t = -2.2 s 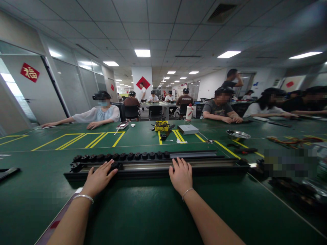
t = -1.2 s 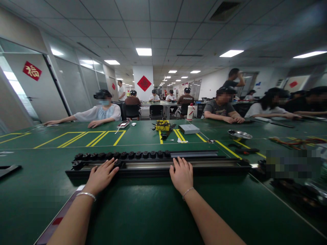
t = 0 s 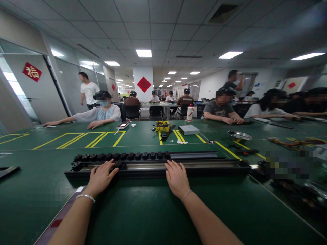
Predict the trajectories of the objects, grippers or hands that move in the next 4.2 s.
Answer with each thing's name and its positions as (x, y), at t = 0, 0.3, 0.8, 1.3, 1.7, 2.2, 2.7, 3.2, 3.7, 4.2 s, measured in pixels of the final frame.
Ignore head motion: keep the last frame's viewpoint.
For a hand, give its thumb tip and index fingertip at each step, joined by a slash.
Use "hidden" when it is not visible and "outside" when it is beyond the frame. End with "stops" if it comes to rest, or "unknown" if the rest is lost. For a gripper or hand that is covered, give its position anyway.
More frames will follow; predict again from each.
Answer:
right hand: (167, 171)/(163, 164) (168, 171)/(164, 165) (163, 178)/(158, 166) (164, 179)/(159, 166) stops

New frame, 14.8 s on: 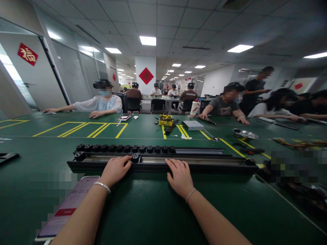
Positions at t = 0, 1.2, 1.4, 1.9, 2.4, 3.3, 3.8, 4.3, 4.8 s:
small black rail slider block with round cap: (136, 158) (136, 157) (136, 157) (137, 158) (138, 157) (142, 158) stops
left hand: (131, 161)/(132, 158) (135, 163)/(133, 159) (134, 163)/(134, 159) (135, 164)/(134, 159) (135, 164)/(135, 159) (139, 166)/(139, 159) (139, 167)/(140, 158) (141, 169)/(141, 158) (140, 170)/(141, 157)

